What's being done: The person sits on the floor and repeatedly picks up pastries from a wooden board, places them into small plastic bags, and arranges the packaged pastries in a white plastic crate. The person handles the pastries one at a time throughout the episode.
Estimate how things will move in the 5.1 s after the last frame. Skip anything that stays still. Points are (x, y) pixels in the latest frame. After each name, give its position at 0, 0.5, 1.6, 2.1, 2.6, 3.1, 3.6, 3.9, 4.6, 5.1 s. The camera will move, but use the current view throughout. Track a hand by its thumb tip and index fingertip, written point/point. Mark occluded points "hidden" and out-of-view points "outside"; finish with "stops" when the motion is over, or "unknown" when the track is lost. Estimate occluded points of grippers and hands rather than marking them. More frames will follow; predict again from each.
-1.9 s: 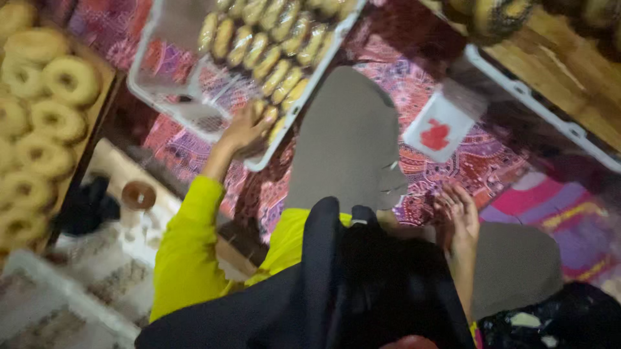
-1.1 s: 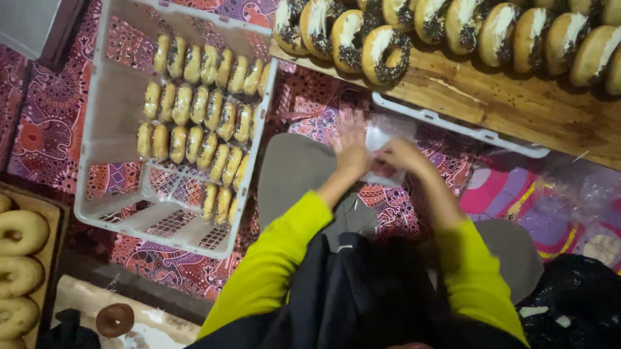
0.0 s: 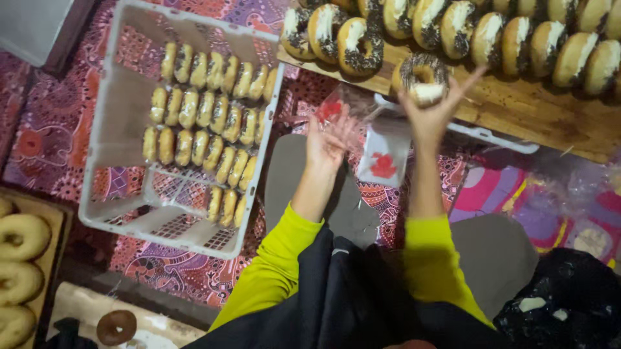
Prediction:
cream and sprinkle donut: (423, 80) (443, 186) (479, 273) (421, 309) (322, 203) (422, 175) (450, 176) stops
cream and sprinkle donut: (359, 46) (359, 46) (359, 46) (359, 46) (359, 46) (359, 46) (359, 46) (359, 46) (421, 89) (393, 177)
clear bag with red logo: (340, 116) (407, 151) (480, 266) (420, 307) (322, 204) (422, 175) (449, 175) stops
clear bag with red logo: hidden hidden hidden hidden hidden hidden (380, 173) (370, 158) (291, 135) (341, 134)
left hand: (306, 116)/(326, 131) (397, 148)/(374, 128) (450, 209)/(455, 205) (434, 306)/(455, 296) (303, 207)/(301, 209) (372, 195)/(360, 163) (368, 179)/(369, 137) (347, 138)/(345, 142) (269, 134)/(290, 125) (315, 127)/(338, 118)
right hand: (395, 93)/(481, 71) (415, 187)/(513, 153) (486, 234)/(484, 215) (415, 287)/(403, 252) (348, 204)/(347, 200) (425, 180)/(435, 177) (371, 157)/(376, 153) (357, 184)/(358, 160) (413, 119)/(477, 87) (384, 188)/(478, 162)

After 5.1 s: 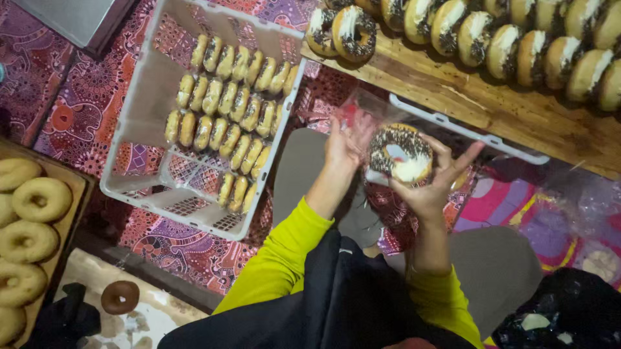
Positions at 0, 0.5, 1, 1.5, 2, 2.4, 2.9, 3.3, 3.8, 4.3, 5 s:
cream and sprinkle donut: (400, 155) (423, 157) (414, 202) (427, 257) (420, 232) (335, 167) (395, 189) (473, 180) stops
cream and sprinkle donut: (353, 34) (353, 34) (353, 34) (353, 34) (353, 34) (353, 34) (353, 34) (353, 34) (353, 34) (369, 33) (434, 92)
clear bag with red logo: (357, 126) (412, 145) (413, 196) (425, 250) (415, 235) (335, 166) (394, 189) (471, 180) stops
clear bag with red logo: hidden hidden hidden hidden hidden hidden hidden (399, 170) (390, 159) (314, 115) (358, 110)
left hand: (332, 116)/(355, 110) (402, 139)/(404, 134) (404, 179)/(409, 169) (425, 232)/(429, 231) (399, 202)/(440, 196) (315, 181)/(312, 176) (370, 210)/(368, 187) (386, 182)/(391, 138) (389, 144)/(353, 114) (293, 109)/(314, 101) (326, 109)/(352, 98)
right hand: (391, 171)/(481, 145) (403, 177)/(497, 145) (441, 185)/(434, 188) (449, 216)/(449, 200) (413, 232)/(415, 211) (359, 171)/(358, 165) (409, 193)/(412, 183) (417, 160)/(424, 148) (388, 154)/(382, 143) (349, 45)/(411, 19) (412, 106)/(503, 88)

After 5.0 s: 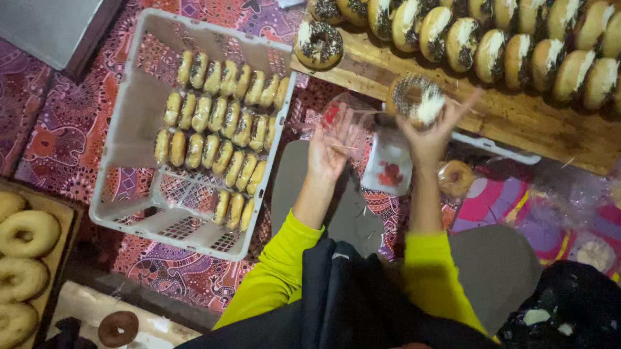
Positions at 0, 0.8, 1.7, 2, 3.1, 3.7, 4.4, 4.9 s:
cream and sprinkle donut: hidden hidden hidden hidden (466, 193) (211, 212) (221, 201) (221, 201)
cream and sprinkle donut: (455, 177) (455, 177) (455, 177) (455, 177) (472, 187) (199, 209) (208, 198) (208, 198)
cream and sprinkle donut: (416, 101) (429, 166) (455, 295) (396, 244) (479, 180) (187, 205) (195, 196) (195, 196)
clear bag with red logo: (344, 121) (424, 159) (446, 289) (393, 246) (478, 179) (187, 203) hidden hidden
clear bag with red logo: hidden hidden hidden hidden hidden hidden (401, 171) (383, 156)
left hand: (313, 122)/(338, 110) (424, 155)/(434, 154) (464, 290)/(476, 293) (376, 210)/(388, 210) (457, 190)/(453, 171) (217, 223)/(153, 196) (389, 183)/(384, 150) (387, 144)/(360, 111)
right hand: (397, 115)/(480, 92) (462, 207)/(513, 198) (458, 281)/(451, 243) (415, 220)/(401, 215) (485, 187)/(490, 185) (394, 221)/(387, 192) (417, 181)/(416, 167) (382, 153)/(377, 152)

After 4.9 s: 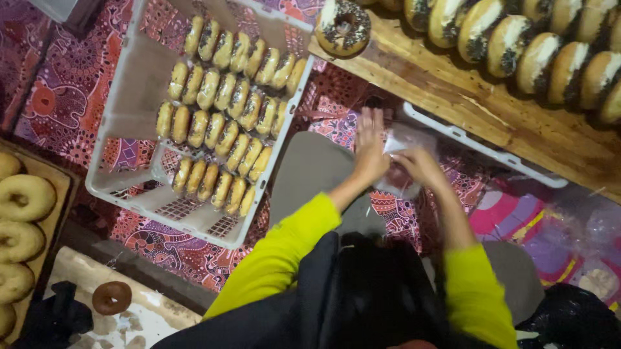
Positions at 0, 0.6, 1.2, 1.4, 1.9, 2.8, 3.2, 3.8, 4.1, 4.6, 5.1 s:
cream and sprinkle donut: (343, 27) (380, 55) (441, 121) (426, 187) (455, 190) (443, 333) (398, 262) (357, 211) (459, 207) (467, 201) (467, 201)
clear bag with red logo: (398, 167) (295, 122) (361, 124) (388, 143) (459, 195) (444, 334) (397, 268) (357, 211) (459, 207) (467, 201) (467, 201)
clear bag with red logo: hidden hidden hidden hidden hidden hidden hidden hidden (409, 189) (413, 188) (403, 171)
left hand: (404, 153)/(382, 114) (274, 117)/(291, 109) (330, 119)/(348, 112) (354, 129)/(377, 128) (456, 190)/(465, 188) (464, 337)/(473, 338) (393, 241)/(403, 240) (342, 222)/(342, 207) (396, 204)/(401, 167) (389, 186)/(407, 151) (383, 152)/(399, 159)
right hand: (396, 161)/(392, 158) (361, 77)/(420, 30) (420, 141)/(509, 107) (417, 210)/(513, 178) (458, 230)/(563, 210) (499, 289)/(503, 256) (435, 242)/(427, 230) (383, 220)/(386, 209) (462, 210)/(485, 209) (399, 177)/(405, 175) (593, 195)/outside

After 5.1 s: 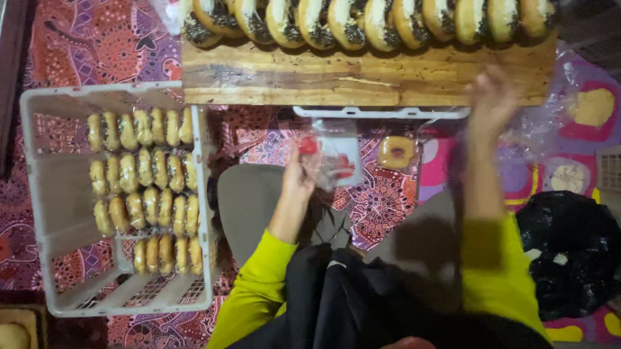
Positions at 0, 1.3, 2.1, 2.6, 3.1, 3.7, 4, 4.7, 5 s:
cream and sprinkle donut: (537, 16) (380, 182) (163, 205) (161, 187) (117, 182) (113, 184) (176, 165) (324, 223) (367, 251)
clear bag with red logo: (315, 153) (347, 150) (162, 200) (160, 184) (117, 180) (113, 183) (161, 170) (324, 215) (369, 244)
clear bag with red logo: (340, 169) hidden (335, 169) (320, 170) (24, 69) (49, 53) (64, 43) hidden hidden
left hand: (297, 145)/(315, 145) (314, 149)/(326, 139) (152, 200)/(157, 186) (150, 188)/(158, 181) (110, 181)/(119, 169) (107, 187)/(116, 175) (173, 168)/(184, 157) (306, 192)/(319, 187) (355, 252)/(364, 235)
right hand: (468, 99)/(493, 86) (375, 195)/(449, 147) (329, 176)/(335, 161) (321, 160)/(322, 152) (13, 58)/(19, 64) (42, 124)/(26, 90) (160, 199)/(160, 125) (338, 204)/(329, 187) (418, 199)/(423, 181)

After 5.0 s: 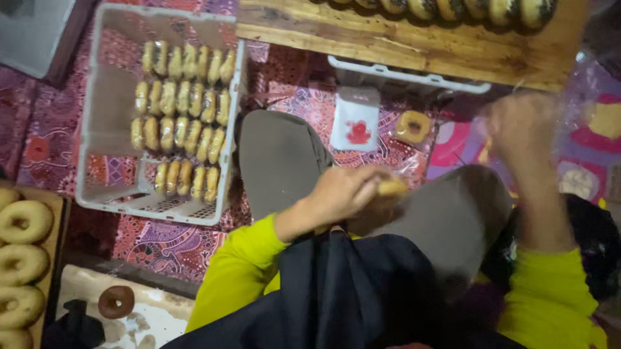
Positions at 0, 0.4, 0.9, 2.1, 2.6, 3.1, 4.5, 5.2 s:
cream and sprinkle donut: (390, 187) (358, 195) (284, 168) (430, 125) stops
cream and sprinkle donut: (538, 10) (538, 10) (538, 10) (538, 10) (552, 51) (553, 58) (381, 196) (308, 148)
clear bag with red logo: (392, 184) (358, 199) (284, 170) (430, 125) stops
clear bag with red logo: (356, 122) (356, 122) (356, 122) (360, 105) (338, 101) (403, 86) (385, 188) (284, 146)
left hand: (380, 187)/(390, 174) (344, 152)/(367, 155) (273, 182)/(271, 178) (337, 105)/(355, 110) (312, 95)/(329, 95) (359, 78)/(385, 75) (378, 184)/(388, 175) (290, 159)/(286, 156)
right hand: (443, 157)/(451, 141) (373, 176)/(365, 168) (311, 176)/(313, 175) (372, 148)/(374, 126) (539, 67)/(617, 41) (517, 74)/outside (418, 182)/(421, 173) (332, 143)/(330, 148)

